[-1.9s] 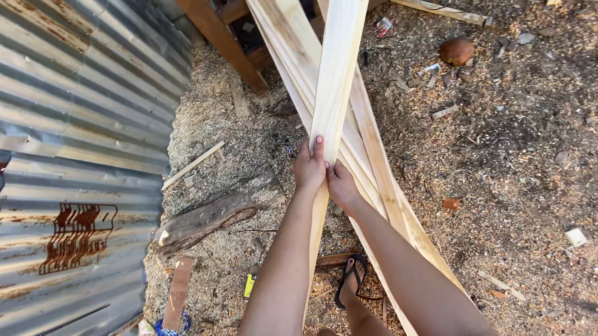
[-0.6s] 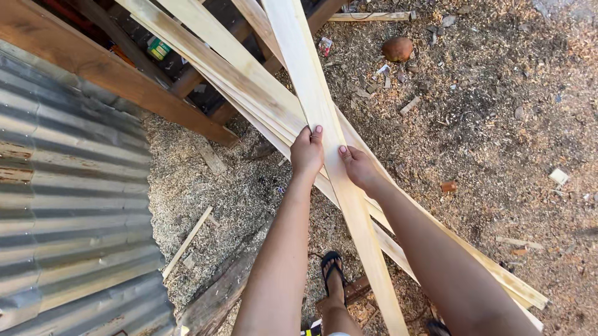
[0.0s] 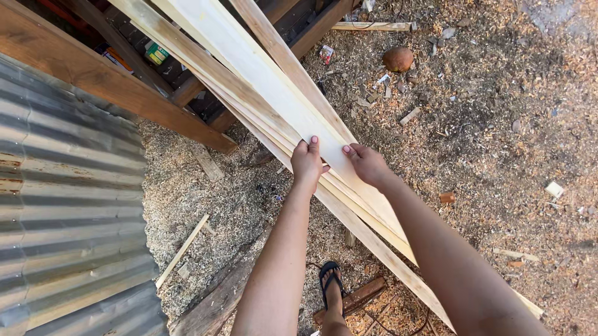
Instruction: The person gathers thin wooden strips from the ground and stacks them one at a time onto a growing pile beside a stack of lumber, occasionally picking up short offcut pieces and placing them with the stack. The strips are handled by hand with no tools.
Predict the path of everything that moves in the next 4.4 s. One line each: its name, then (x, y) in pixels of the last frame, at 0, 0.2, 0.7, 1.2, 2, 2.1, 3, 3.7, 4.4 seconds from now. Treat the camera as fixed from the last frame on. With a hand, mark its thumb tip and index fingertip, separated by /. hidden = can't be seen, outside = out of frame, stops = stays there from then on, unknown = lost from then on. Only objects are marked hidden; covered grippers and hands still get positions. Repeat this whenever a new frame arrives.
pale cream wooden strip: (325, 147) (330, 145) (297, 162) stops
left hand: (315, 137)/(321, 142) (318, 128)/(323, 137) (318, 154)/(308, 138) (281, 181)/(263, 160) outside outside outside outside outside
right hand: (344, 147)/(348, 146) (354, 142)/(353, 142) (358, 147)/(357, 132) (306, 157)/(291, 131) outside outside outside outside outside

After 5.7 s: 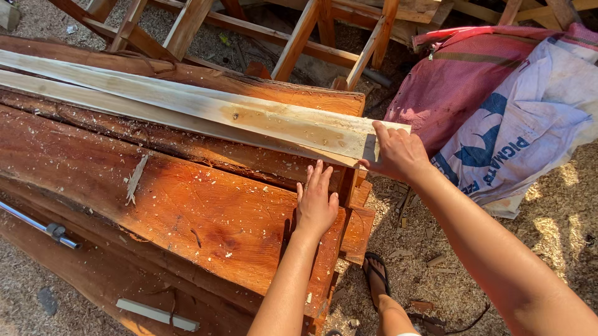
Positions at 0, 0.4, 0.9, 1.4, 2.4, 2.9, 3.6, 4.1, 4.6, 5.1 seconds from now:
pale wooden strip with dark knot: (201, 103) (200, 295) outside outside hidden hidden hidden hidden hidden hidden
left hand: (334, 195)/(329, 167) (394, 279)/(412, 229) outside outside outside outside unknown
right hand: (361, 165)/(380, 124) (403, 279)/(424, 256) outside outside outside unknown

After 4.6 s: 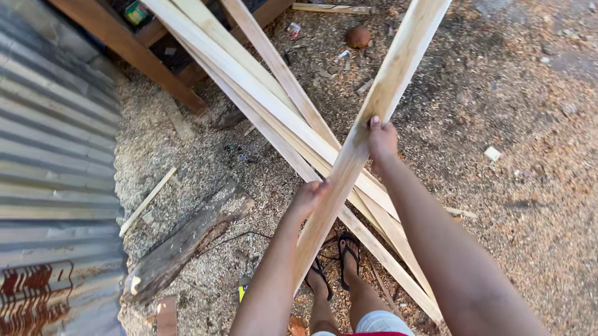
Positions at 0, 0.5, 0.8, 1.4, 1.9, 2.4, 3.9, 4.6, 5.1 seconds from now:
pale wooden strip with dark knot: (344, 173) (292, 126) (282, 93) (289, 125) (285, 120) (267, 118) (262, 44) (219, 54) (219, 54)
left hand: (330, 176)/(322, 195) (283, 136)/(282, 147) (269, 82)/(267, 95) (274, 96)/(272, 111) (277, 120)/(273, 121) (268, 113)/(263, 120) (259, 51)/(262, 59) (226, 72)/(212, 52) (151, 101)/(111, 84)
right hand: (374, 115)/(369, 124) (313, 114)/(304, 125) (284, 132)/(277, 138) (295, 135)/(288, 139) (289, 101)/(281, 109) (282, 130)/(284, 131) (277, 60)/(285, 70) (245, 69)/(239, 48) (171, 101)/(181, 103)

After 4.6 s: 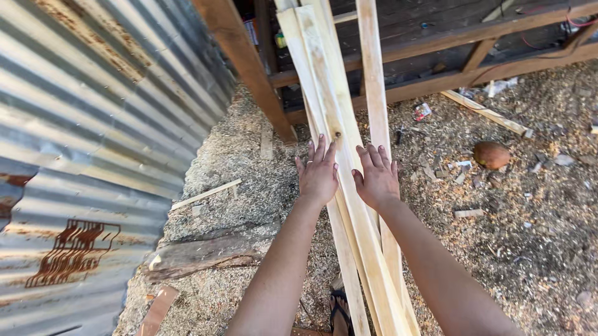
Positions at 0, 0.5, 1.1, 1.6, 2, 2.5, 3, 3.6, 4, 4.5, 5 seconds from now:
left hand: (334, 169)/(332, 142) (248, 184)/(223, 156) outside outside outside outside outside outside outside outside outside
right hand: (355, 172)/(361, 148) (267, 178)/(276, 178) outside outside outside outside outside outside outside outside outside

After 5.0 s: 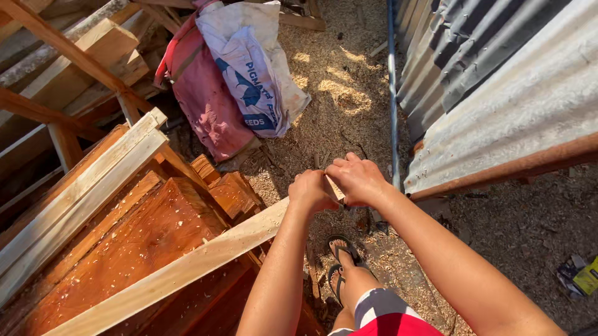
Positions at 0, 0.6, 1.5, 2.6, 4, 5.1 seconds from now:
pale wooden strip with tan grain: (173, 277) (410, 310) outside outside outside outside
left hand: (336, 210)/(324, 184) (532, 281)/(505, 238) outside outside outside outside
right hand: (346, 197)/(333, 176) (529, 271)/(546, 227) outside outside outside outside

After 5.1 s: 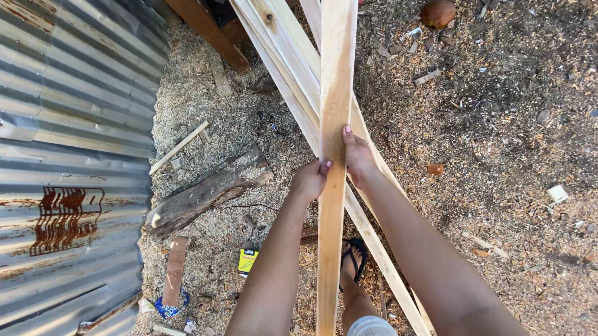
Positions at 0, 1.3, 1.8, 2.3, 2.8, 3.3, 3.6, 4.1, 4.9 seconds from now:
pale wooden strip with tan grain: (334, 163) (329, 116) (335, 92) (324, 23) (293, 13) (293, 13) (293, 13) hidden hidden
left hand: (331, 160)/(327, 168) (317, 93)/(315, 99) (320, 60)/(320, 71) outside (289, 12)/outside (206, 53)/(195, 45) (114, 155)/(82, 144) outside outside
right hand: (346, 125)/(335, 137) (340, 110)/(340, 129) (346, 76)/(354, 91) outside/(341, 8) outside (222, 42)/(213, 29) (124, 135)/(102, 137) outside outside

